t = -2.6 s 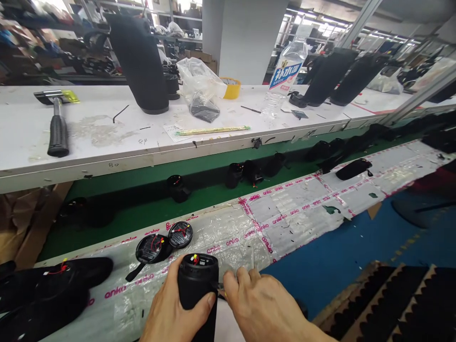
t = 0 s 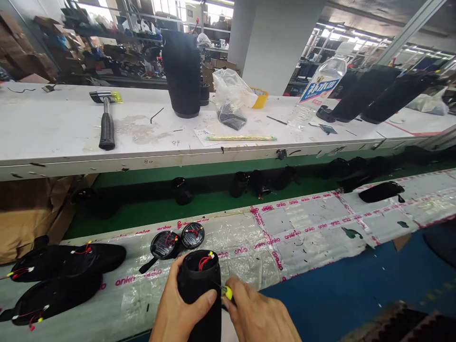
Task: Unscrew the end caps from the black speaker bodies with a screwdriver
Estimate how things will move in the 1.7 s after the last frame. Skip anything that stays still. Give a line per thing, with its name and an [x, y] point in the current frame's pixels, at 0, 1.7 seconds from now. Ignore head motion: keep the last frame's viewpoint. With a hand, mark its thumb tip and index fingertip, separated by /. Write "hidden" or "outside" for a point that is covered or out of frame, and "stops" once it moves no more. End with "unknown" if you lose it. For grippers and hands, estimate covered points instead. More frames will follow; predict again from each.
left hand: [212, 285]/[195, 257] [200, 277]/[194, 252]

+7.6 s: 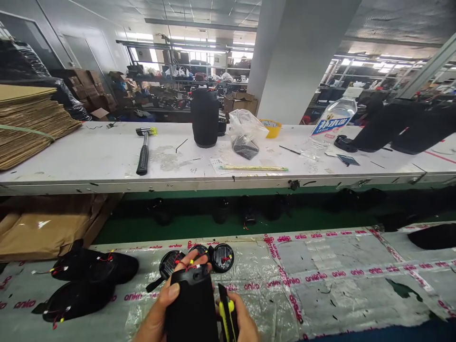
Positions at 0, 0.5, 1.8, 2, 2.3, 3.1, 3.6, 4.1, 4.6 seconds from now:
yellow and black hand tool: [227, 314] hidden [249, 305] [247, 304] [238, 312] [244, 335] [246, 340] outside [243, 329]
black speaker body: [191, 306] [201, 317] [204, 315] [212, 316] [215, 321] [219, 323] [220, 327] stops
left hand: [180, 284]/[190, 256] [205, 310]/[202, 271] [195, 305]/[213, 277] [200, 284]/[218, 283] [223, 337]/[219, 272] [229, 334]/[227, 289] [228, 336]/[226, 289] [224, 333]/[221, 286] [228, 322]/[224, 286]

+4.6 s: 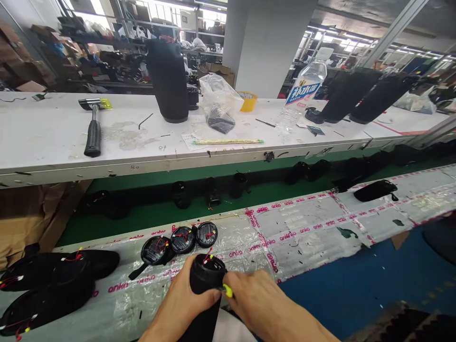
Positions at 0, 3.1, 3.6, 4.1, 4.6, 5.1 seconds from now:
yellow and black hand tool: [227, 290] hidden hidden [241, 270] [232, 294] [229, 297]
black speaker body: hidden [193, 253] [206, 267] [202, 289] [201, 292] [200, 296]
left hand: [212, 288]/[208, 259] [179, 249]/[196, 229] [220, 277]/[207, 240] [205, 293]/[218, 267] [213, 294]/[215, 262] [209, 298]/[210, 267]

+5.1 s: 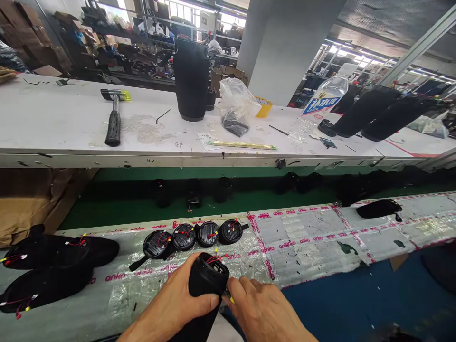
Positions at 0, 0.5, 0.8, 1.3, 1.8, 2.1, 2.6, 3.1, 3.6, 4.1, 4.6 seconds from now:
yellow and black hand tool: [230, 298] [232, 297] [227, 298] [225, 301] [238, 283] [228, 294] [228, 292] [228, 293] [264, 292] [230, 287] [220, 289]
black speaker body: [203, 294] [200, 298] [200, 297] [200, 301] [200, 298] [201, 296] [197, 296] [196, 299] [189, 296] [192, 298] [194, 298]
left hand: [212, 297]/[214, 267] [215, 295]/[215, 268] [215, 296]/[214, 270] [209, 299]/[211, 273] [214, 290]/[212, 264] [216, 291]/[214, 265] [211, 292]/[209, 264] [206, 292]/[204, 258] [202, 276]/[211, 265] [200, 275]/[202, 255] [205, 284]/[197, 256]
right hand: [234, 296]/[231, 297] [231, 296]/[228, 294] [230, 298]/[227, 298] [230, 301]/[227, 304] [231, 287]/[228, 285] [226, 296]/[226, 297] [227, 292]/[226, 293] [228, 292]/[224, 293] [250, 288]/[242, 285] [226, 289]/[224, 285] [228, 295]/[223, 295]

